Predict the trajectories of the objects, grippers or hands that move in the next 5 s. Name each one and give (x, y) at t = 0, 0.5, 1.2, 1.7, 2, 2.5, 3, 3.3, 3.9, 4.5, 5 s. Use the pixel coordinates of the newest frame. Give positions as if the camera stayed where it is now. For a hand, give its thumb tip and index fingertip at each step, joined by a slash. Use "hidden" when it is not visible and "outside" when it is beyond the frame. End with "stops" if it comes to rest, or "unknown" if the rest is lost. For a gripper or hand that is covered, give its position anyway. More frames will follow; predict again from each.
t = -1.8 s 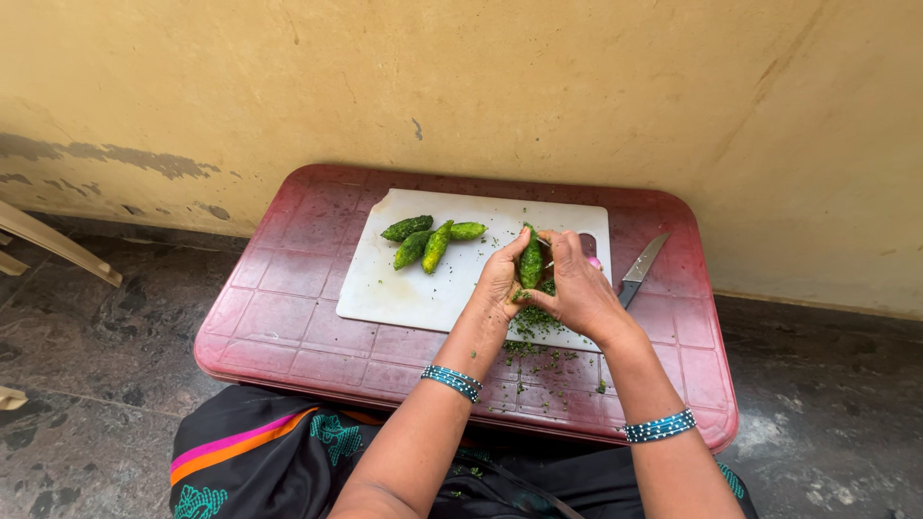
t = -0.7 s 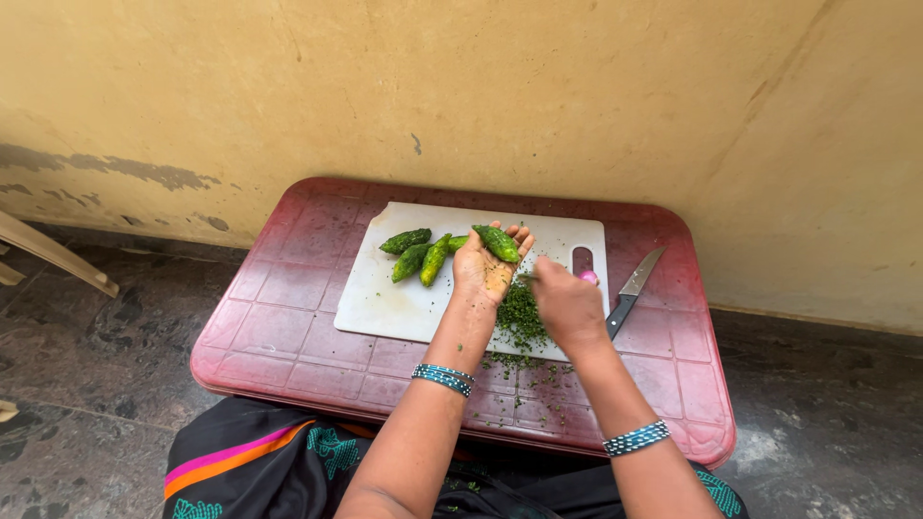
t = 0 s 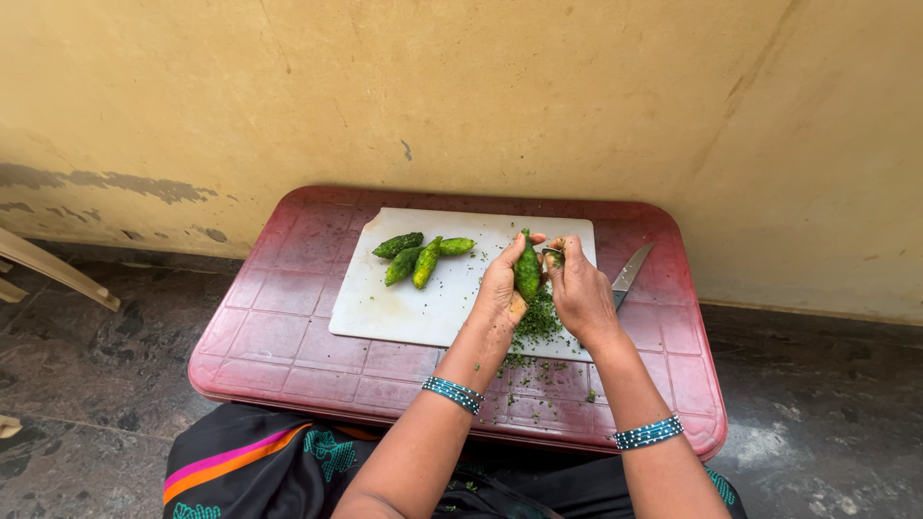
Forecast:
green bitter gourd: (528, 270) (516, 268) (502, 254) (503, 257) (516, 263) (516, 274) (519, 270) (514, 261) (527, 263) (520, 255) (528, 257)
left hand: (517, 237)/(537, 240) (508, 233)/(521, 243) (484, 225)/(503, 229) (485, 223)/(502, 228) (503, 228)/(513, 230) (512, 234)/(515, 234) (510, 239)/(522, 241) (499, 236)/(511, 239) (503, 242)/(517, 246) (507, 233)/(533, 237) (513, 231)/(535, 235)
right hand: (549, 255)/(558, 245) (521, 308)/(532, 245) (516, 282)/(523, 270) (542, 263)/(553, 263) (556, 258)/(559, 252) (521, 305)/(522, 254) (527, 296)/(530, 261) (539, 271)/(535, 266) (567, 278)/(561, 277) (522, 284)/(553, 243) (522, 288)/(543, 231)

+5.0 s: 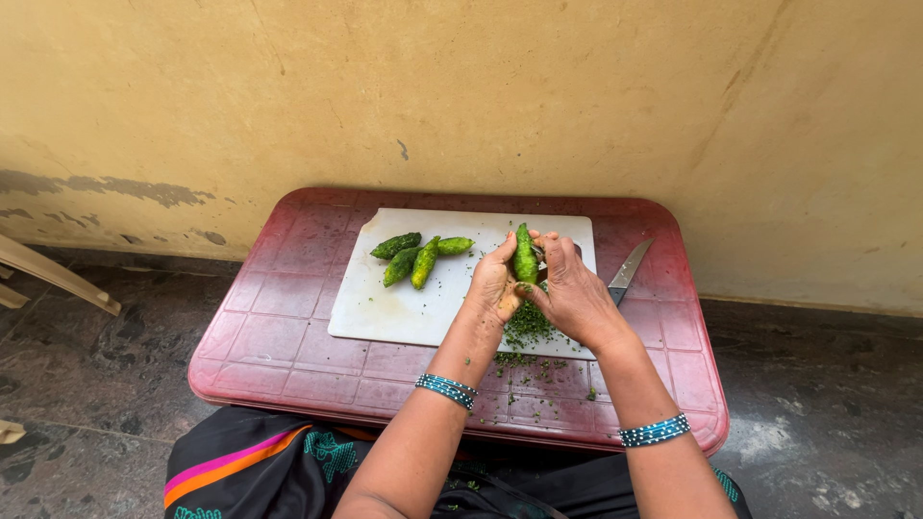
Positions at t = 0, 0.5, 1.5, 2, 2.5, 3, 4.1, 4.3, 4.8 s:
green bitter gourd: (525, 257) (515, 254) (516, 258) (511, 253) (498, 251) (526, 257) (519, 247) (511, 248) (517, 253)
left hand: (509, 230)/(532, 234) (496, 232)/(518, 235) (500, 232)/(526, 233) (492, 228)/(522, 231) (472, 234)/(494, 233) (514, 236)/(520, 238) (504, 229)/(510, 232) (486, 231)/(498, 237) (508, 235)/(512, 239)
right hand: (520, 288)/(540, 231) (530, 282)/(529, 242) (522, 295)/(538, 235) (522, 286)/(533, 254) (537, 283)/(546, 279) (556, 260)/(554, 254) (532, 265)/(548, 264) (540, 265)/(557, 266) (550, 253)/(567, 241)

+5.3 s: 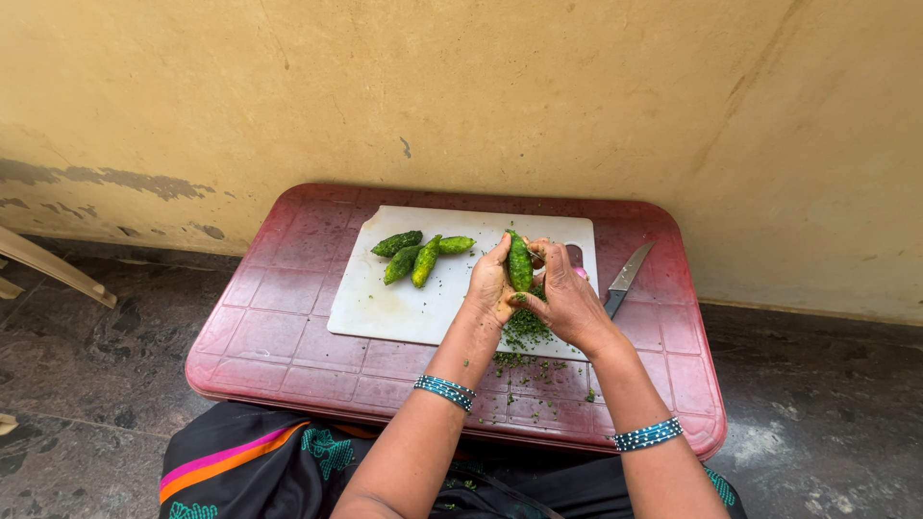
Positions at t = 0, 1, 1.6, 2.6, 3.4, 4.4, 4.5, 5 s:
green bitter gourd: (519, 264) (522, 275) (505, 259) (517, 274) (505, 249) (524, 262) (525, 262) (512, 256)
left hand: (504, 233)/(527, 241) (515, 243)/(524, 246) (487, 233)/(502, 235) (507, 239)/(519, 244) (475, 232)/(498, 226) (510, 240)/(530, 233) (513, 241)/(527, 233) (500, 238)/(503, 231)
right hand: (511, 301)/(533, 248) (524, 304)/(532, 256) (513, 279)/(525, 271) (512, 307)/(528, 254) (523, 270)/(533, 269) (517, 289)/(544, 255) (518, 295)/(542, 253) (531, 285)/(526, 272)

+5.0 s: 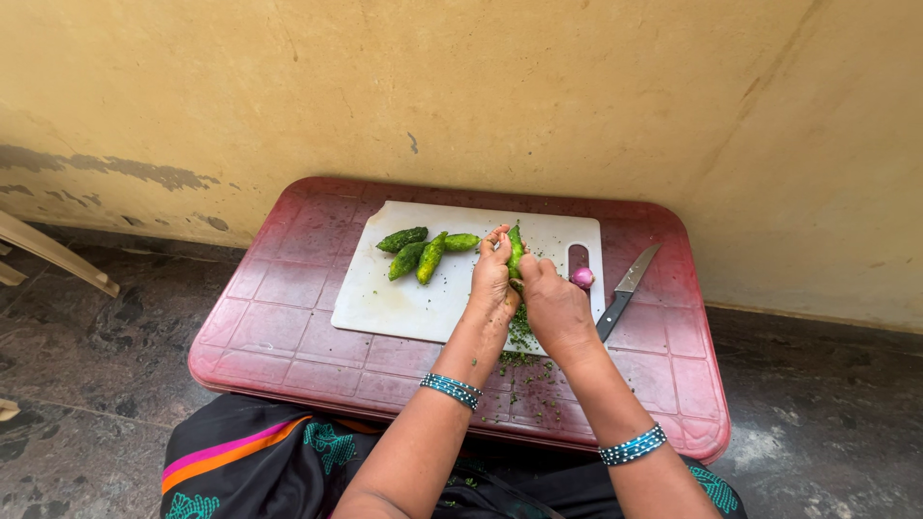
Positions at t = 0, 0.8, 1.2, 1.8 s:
green bitter gourd: (515, 254) (531, 282) (539, 257) (509, 260)
metal spoon: hidden (596, 296) (600, 304) (545, 270)
left hand: (504, 236)/(506, 229) (522, 236)/(544, 264) (534, 260)/(542, 245) (496, 225)/(520, 250)
right hand: (534, 284)/(530, 271) (559, 266)/(560, 266) (584, 258)/(580, 262) (527, 276)/(535, 258)

